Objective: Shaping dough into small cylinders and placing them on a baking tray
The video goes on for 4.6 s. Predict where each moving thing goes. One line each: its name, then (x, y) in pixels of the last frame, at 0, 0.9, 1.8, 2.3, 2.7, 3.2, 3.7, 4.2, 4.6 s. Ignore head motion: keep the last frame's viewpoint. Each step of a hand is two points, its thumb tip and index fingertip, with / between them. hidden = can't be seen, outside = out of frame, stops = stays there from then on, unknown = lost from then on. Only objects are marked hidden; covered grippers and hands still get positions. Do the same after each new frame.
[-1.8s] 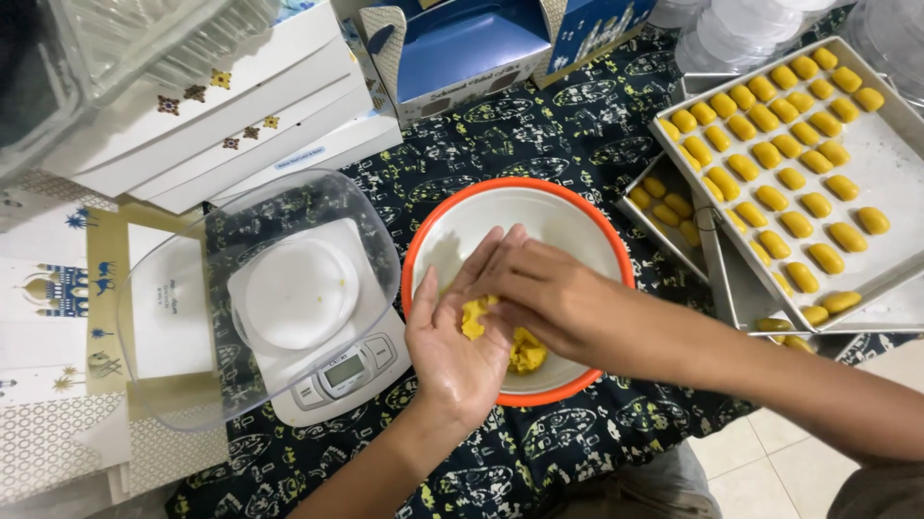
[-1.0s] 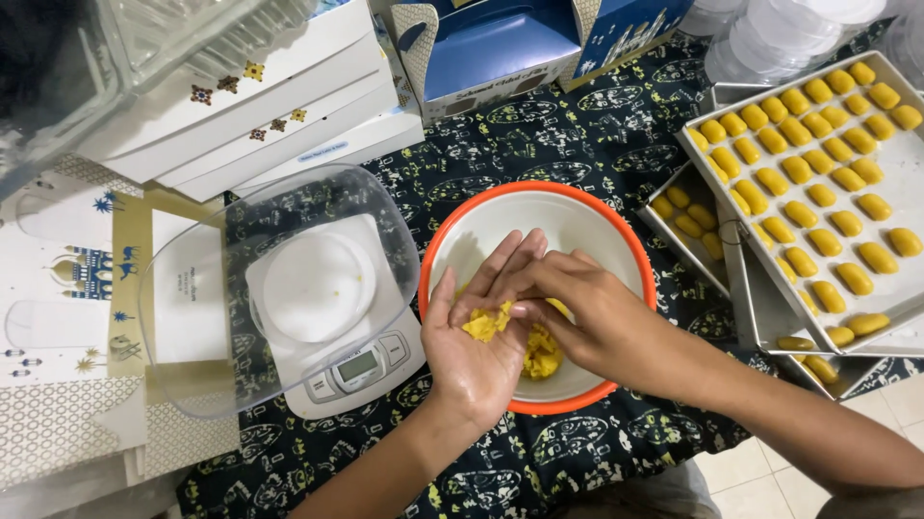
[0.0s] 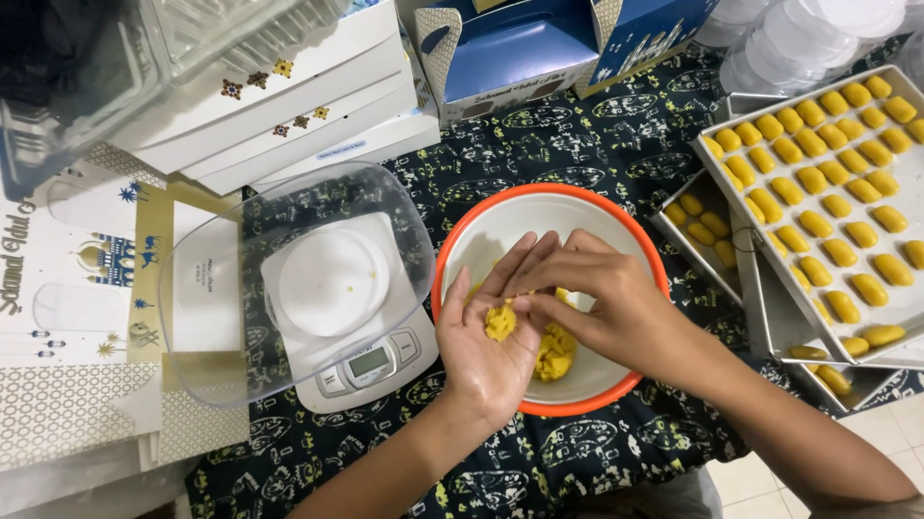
small piece of yellow dough: (500, 320) (501, 322) (499, 328) (503, 332) stops
left hand: (467, 265)/(531, 238) (468, 267)/(535, 239) (467, 265)/(539, 238) (473, 261)/(537, 232) (487, 271)/(541, 233) stops
right hand: (522, 310)/(510, 296) (529, 314)/(512, 305) (511, 366)/(485, 309) (516, 360)/(488, 321) (514, 382)/(500, 322) (515, 366)/(488, 321) (524, 345)/(509, 333) (512, 393)/(499, 319) (514, 367)/(504, 360)

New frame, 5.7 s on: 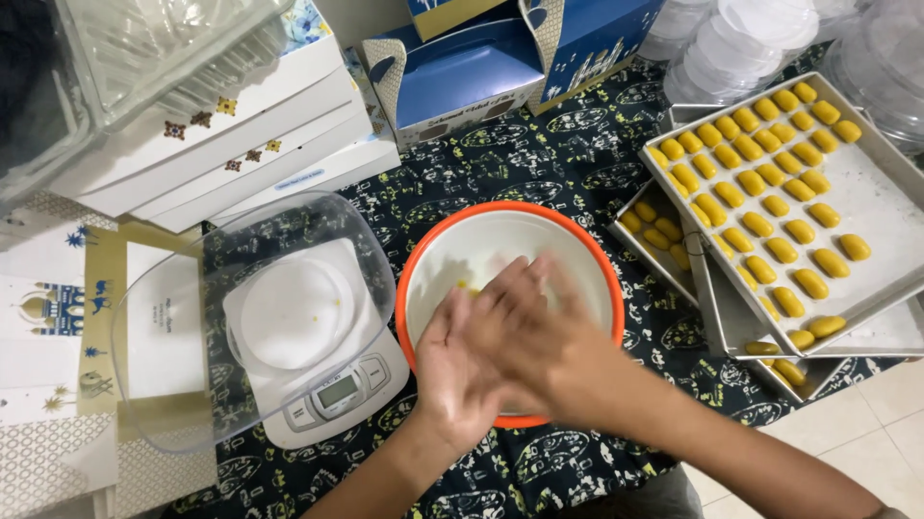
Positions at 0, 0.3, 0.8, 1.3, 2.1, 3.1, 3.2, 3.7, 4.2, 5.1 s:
small piece of yellow dough: (482, 339) (486, 334) (488, 336) (482, 340) (478, 345) (485, 346) (489, 346) (491, 333) (494, 320) hidden
left hand: (457, 289)/(521, 263) (464, 287)/(522, 266) (452, 284)/(514, 258) (458, 293)/(504, 277) (460, 289)/(517, 260) (459, 284)/(521, 257) (452, 283)/(517, 253) (465, 288)/(532, 263) (468, 288)/(525, 268) (456, 284)/(512, 256)
right hand: (487, 398)/(462, 320) (496, 383)/(468, 310) (513, 413)/(484, 366) (512, 391)/(485, 313) (502, 371)/(471, 329) (495, 451)/(465, 371) (515, 426)/(491, 385) (500, 447)/(460, 342) (508, 357)/(482, 287) (509, 388)/(502, 326)

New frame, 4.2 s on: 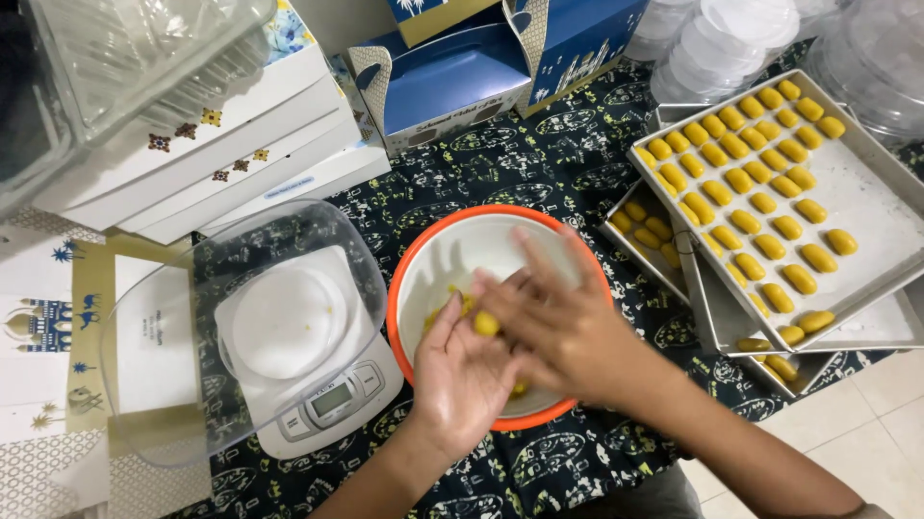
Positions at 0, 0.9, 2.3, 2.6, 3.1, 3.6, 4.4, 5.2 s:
small piece of yellow dough: (487, 323) hidden hidden (473, 356) (478, 359) (481, 363) hidden (480, 359)
left hand: (461, 291)/(517, 270) (448, 288)/(503, 258) (448, 285)/(503, 251) (452, 284)/(508, 258) (456, 285)/(500, 290) (454, 289)/(505, 279) (450, 284)/(513, 257) (450, 288)/(510, 256)
right hand: (501, 359)/(474, 290) (503, 390)/(495, 328) (496, 395)/(477, 319) (515, 367)/(501, 284) (492, 365)/(455, 338) (501, 355)/(457, 347) (487, 449)/(486, 389) (478, 383)/(476, 347)

